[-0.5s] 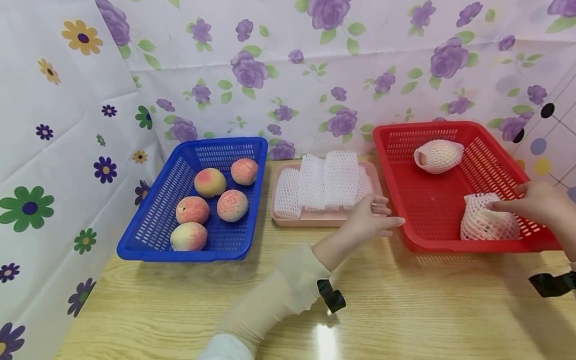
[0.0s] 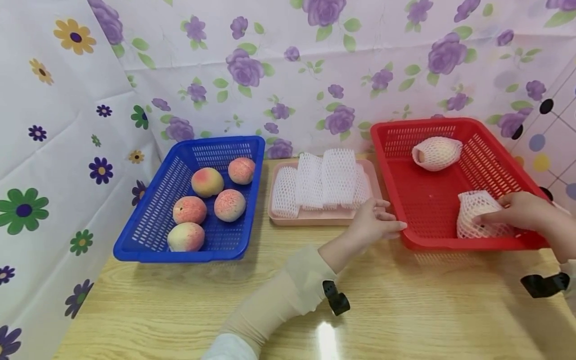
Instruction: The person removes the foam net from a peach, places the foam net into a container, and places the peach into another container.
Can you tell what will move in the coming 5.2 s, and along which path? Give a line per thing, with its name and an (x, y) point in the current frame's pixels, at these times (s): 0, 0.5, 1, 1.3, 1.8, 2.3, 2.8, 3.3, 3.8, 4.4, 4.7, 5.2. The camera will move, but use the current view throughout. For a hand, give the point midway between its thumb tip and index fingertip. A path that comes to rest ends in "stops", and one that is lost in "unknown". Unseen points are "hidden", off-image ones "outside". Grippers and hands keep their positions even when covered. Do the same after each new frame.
pale yellow-pink peach: (484, 217) (476, 216) (469, 216) (468, 215) (465, 216) (464, 215) (463, 206) (462, 202) (455, 200) (444, 198) (436, 202) (419, 208)
white foam net: (479, 213) (471, 214) (466, 215) (466, 214) (462, 215) (461, 214) (459, 205) (458, 201) (450, 199) (441, 198) (432, 201) (416, 207)
left hand: (393, 213) (394, 213) (394, 213) (394, 213) (394, 213) (394, 214) (394, 214) (393, 214) (394, 214) (387, 205) (384, 200) (382, 204)

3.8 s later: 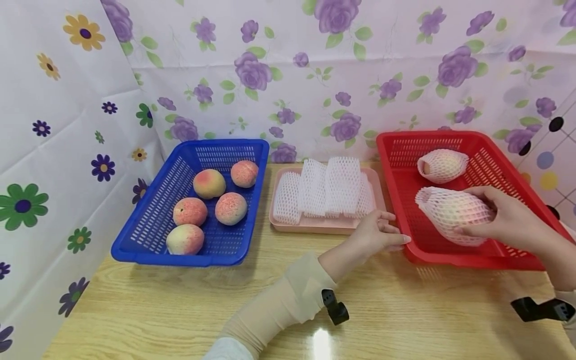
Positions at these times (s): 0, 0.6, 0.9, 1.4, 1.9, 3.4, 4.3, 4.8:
pale yellow-pink peach: (460, 215) (450, 213) (441, 217) (424, 222) (408, 226) (362, 231) (336, 221) (326, 221)
white foam net: (455, 214) (446, 212) (437, 216) (421, 221) (406, 227) (363, 233) (340, 226) (330, 224)
left hand: (397, 226) (391, 217) (389, 213) (387, 216) (385, 221) (343, 229) (324, 216) (316, 213)
right hand: (451, 211) (443, 210) (436, 212) (420, 216) (405, 221) (364, 224) (342, 217) (331, 215)

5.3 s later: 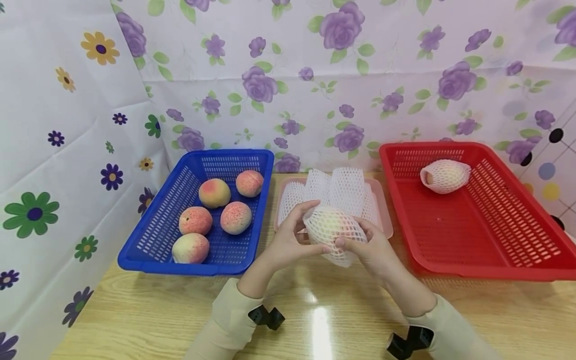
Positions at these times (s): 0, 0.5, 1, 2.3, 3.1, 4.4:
left hand: (320, 223) (321, 224) (304, 214) (312, 226) (313, 226) (307, 229)

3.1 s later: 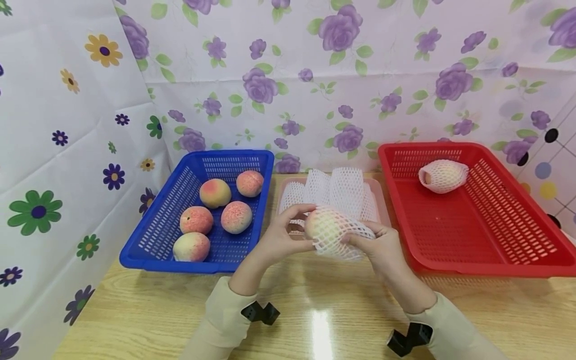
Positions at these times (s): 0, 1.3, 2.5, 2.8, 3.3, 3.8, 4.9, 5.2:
pale yellow-pink peach: (327, 229) (322, 231) (322, 232) (320, 230) (315, 226) (301, 235) (232, 222) (219, 229)
white foam net: (342, 236) (341, 238) (348, 258) (348, 258) (360, 255) (366, 254) (340, 200) (332, 192)
left hand: (313, 224) (307, 227) (313, 230) (312, 228) (306, 223) (294, 229) (229, 216) (219, 223)
right hand: (340, 229) (340, 229) (343, 235) (347, 237) (361, 237) (371, 237) (355, 189) (345, 182)

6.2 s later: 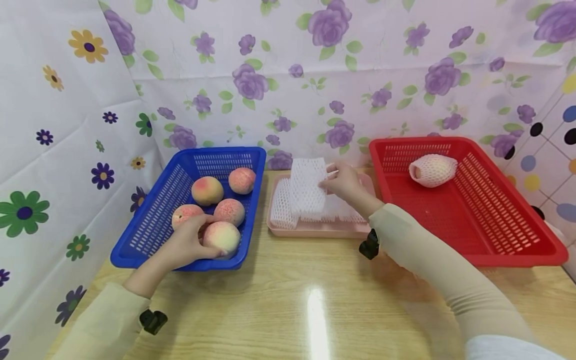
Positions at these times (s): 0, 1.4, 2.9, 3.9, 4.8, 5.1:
left hand: (223, 234) (226, 242) (247, 196) (316, 187) (364, 209) (372, 216)
right hand: (319, 178) (309, 186) (327, 157) (381, 134) (416, 147) (421, 155)

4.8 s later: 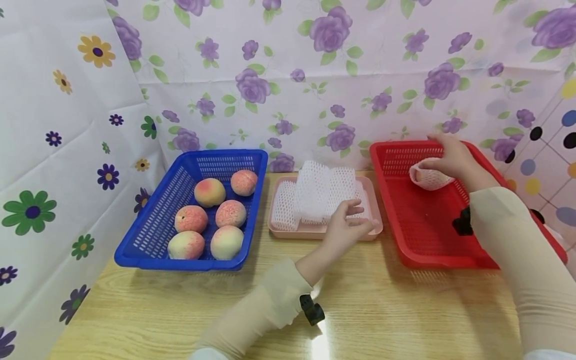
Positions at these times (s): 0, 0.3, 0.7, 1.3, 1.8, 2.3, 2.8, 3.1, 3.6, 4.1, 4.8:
left hand: (364, 211) (372, 219) (382, 223) (387, 223) stops
right hand: (416, 150) (421, 159) (422, 167) (428, 169) (431, 170) (428, 171) (427, 177) (424, 180) (423, 182) (421, 183) (418, 179)

